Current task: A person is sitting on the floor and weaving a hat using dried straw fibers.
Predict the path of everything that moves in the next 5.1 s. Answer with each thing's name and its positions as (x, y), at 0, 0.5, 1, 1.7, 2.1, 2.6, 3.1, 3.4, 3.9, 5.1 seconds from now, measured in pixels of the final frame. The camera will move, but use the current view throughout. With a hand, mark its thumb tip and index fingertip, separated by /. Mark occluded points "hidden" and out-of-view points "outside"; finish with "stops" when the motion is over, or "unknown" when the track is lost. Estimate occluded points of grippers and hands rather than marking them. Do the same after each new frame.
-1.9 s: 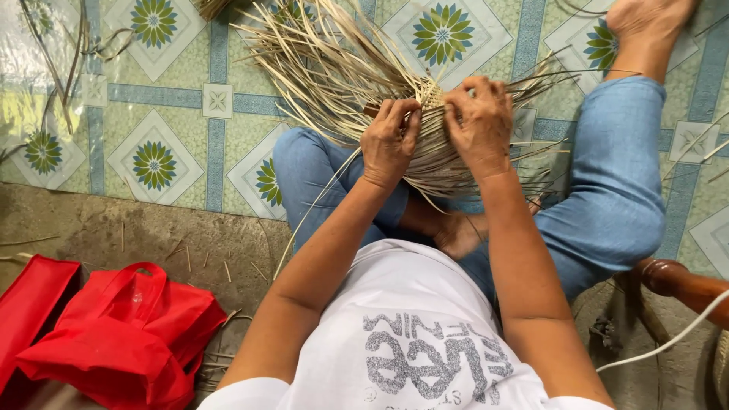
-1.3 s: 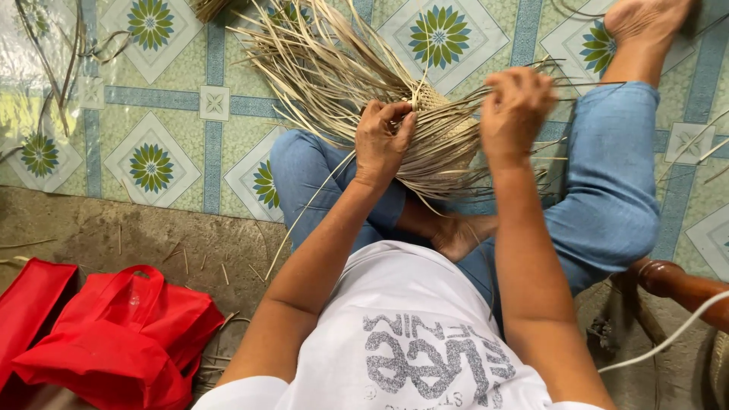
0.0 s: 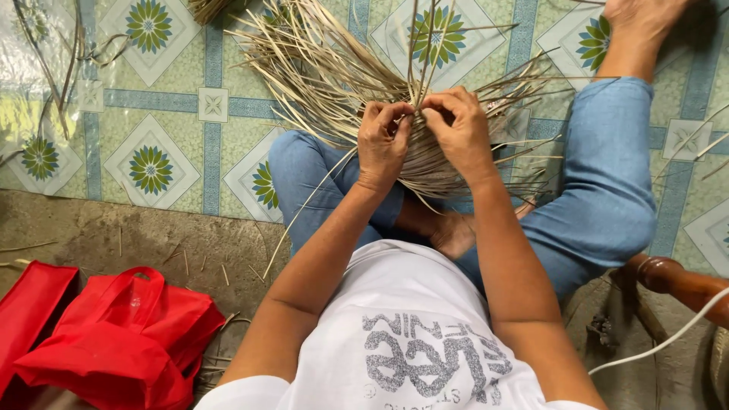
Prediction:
partly woven straw hat: (424, 120) (424, 119) (422, 119) (425, 120) (424, 122) (424, 123) (421, 124) (422, 125) (422, 131) (400, 136)
left hand: (411, 116)/(412, 110) (409, 110)/(413, 107) (414, 113)/(413, 104) (413, 115)/(407, 109) (413, 114)/(408, 106) (413, 114)/(410, 108) (388, 94)/(383, 97) (395, 102)/(393, 115) (397, 105)/(395, 115) (402, 156)/(393, 137)
right hand: (424, 112)/(424, 108) (415, 118)/(420, 113) (428, 108)/(429, 105) (456, 99)/(446, 95) (429, 108)/(433, 100) (489, 105)/(486, 111) (508, 122)/(509, 116) (469, 129)/(482, 113) (458, 150)/(477, 134) (407, 138)/(407, 133)

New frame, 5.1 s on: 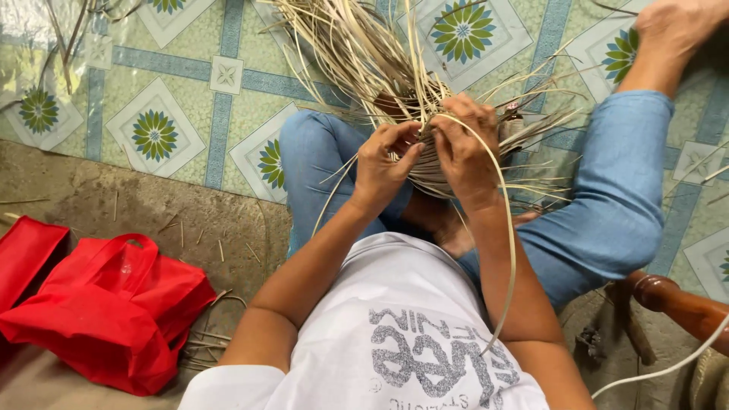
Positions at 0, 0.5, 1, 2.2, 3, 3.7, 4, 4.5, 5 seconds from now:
partly woven straw hat: (426, 125) (430, 124) (431, 124) (431, 122) (432, 123) (438, 127) stops
left hand: (426, 145)/(419, 126) (418, 126)/(426, 108) (402, 129)/(414, 87) (422, 134)/(422, 112) (422, 138)/(416, 121) (422, 141)/(423, 126) (424, 137)/(427, 130) (425, 141)/(431, 140) (424, 134)/(434, 128)
right hand: (433, 128)/(434, 123) (437, 133)/(440, 131) (444, 133)/(446, 125) (436, 124)/(437, 123) (414, 98)/(431, 82) (481, 73)/(472, 74) (454, 139)/(455, 133) (425, 131)/(423, 127) (432, 142)/(438, 136)

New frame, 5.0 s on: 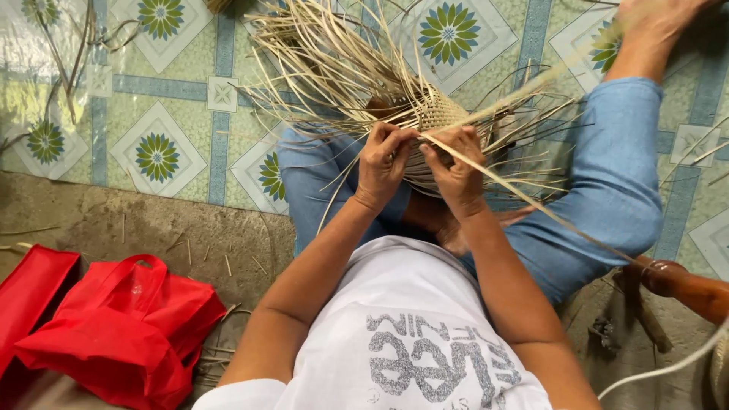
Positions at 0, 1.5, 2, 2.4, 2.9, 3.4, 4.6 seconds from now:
left hand: (409, 139)/(418, 132) (420, 133)/(419, 129) (419, 135)/(417, 121) (415, 134)/(423, 127) (416, 132)/(425, 129) (422, 132)/(425, 129) (423, 125)/(431, 120)
right hand: (418, 146)/(423, 140) (445, 126)/(442, 127) (545, 111)/(541, 114) (433, 131)/(430, 131) (427, 136)/(425, 135) (429, 128)/(429, 124) (429, 128)/(431, 126)

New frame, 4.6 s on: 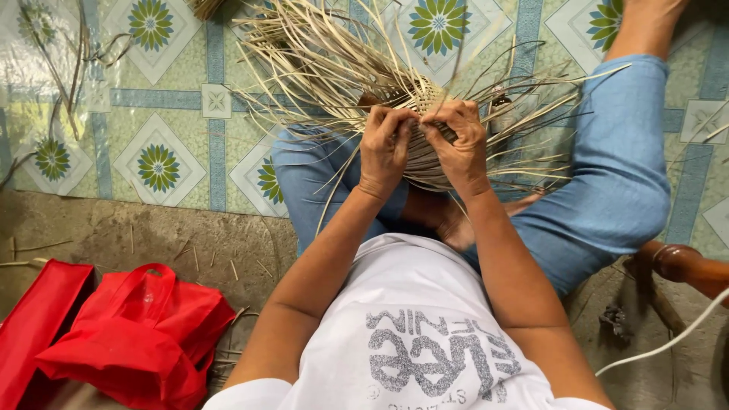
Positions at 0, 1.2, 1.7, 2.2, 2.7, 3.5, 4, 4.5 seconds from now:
right hand: (419, 124)/(420, 121) (434, 106)/(440, 112) (525, 106)/(522, 109) (400, 86)/(394, 74) (467, 32)/(462, 43) (435, 83)/(429, 74) (446, 109)/(450, 114) (430, 94)/(438, 113)

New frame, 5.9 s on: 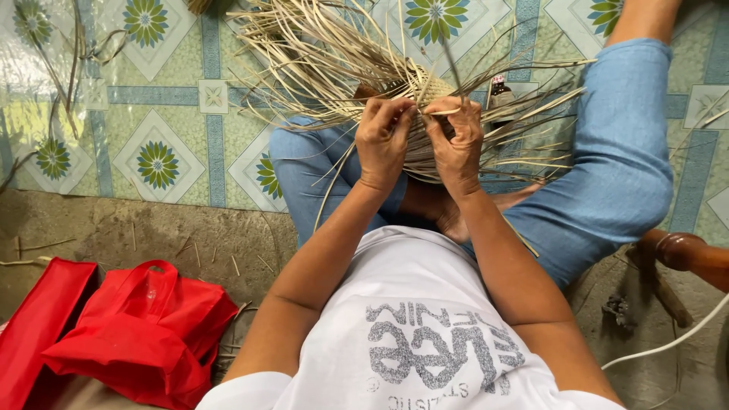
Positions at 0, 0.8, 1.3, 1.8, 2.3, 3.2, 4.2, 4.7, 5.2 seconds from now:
left hand: (412, 107)/(413, 104) (413, 104)/(410, 102) (415, 107)/(412, 92) (413, 97)/(416, 94) (417, 107)/(418, 103) (418, 95)/(414, 86) (420, 102)/(420, 93) (419, 94)/(418, 90) (420, 90)/(406, 89)
right hand: (420, 114)/(422, 112) (450, 92)/(443, 93) (536, 86)/(533, 89) (422, 98)/(422, 98) (418, 98)/(413, 94) (506, 73)/(498, 67) (428, 91)/(423, 85) (522, 71)/(520, 76) (427, 91)/(423, 65)

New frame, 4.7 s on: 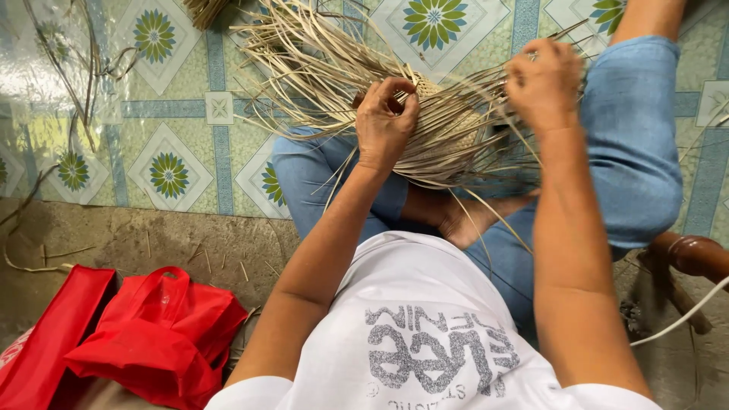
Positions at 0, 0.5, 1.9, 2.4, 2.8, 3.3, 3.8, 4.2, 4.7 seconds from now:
partly woven straw hat: (426, 115) (418, 113) (407, 119) (405, 110) (408, 116) (405, 118) (398, 119) (409, 122) (406, 117)
left hand: (413, 97)/(412, 93) (414, 93)/(401, 93) (351, 74)/(354, 107) (339, 83)/(361, 88) (347, 96)/(358, 98) (119, 117)/(89, 123) (368, 107)/(369, 106) (400, 110)/(393, 100) (393, 110)/(394, 96)
right hand: (518, 70)/(516, 76) (421, 94)/(417, 69) (460, 92)/(461, 109) (448, 93)/(453, 89) (449, 98)/(454, 100) (455, 97)/(459, 102) (448, 98)/(441, 88) (425, 84)/(410, 83) (393, 90)/(390, 83)

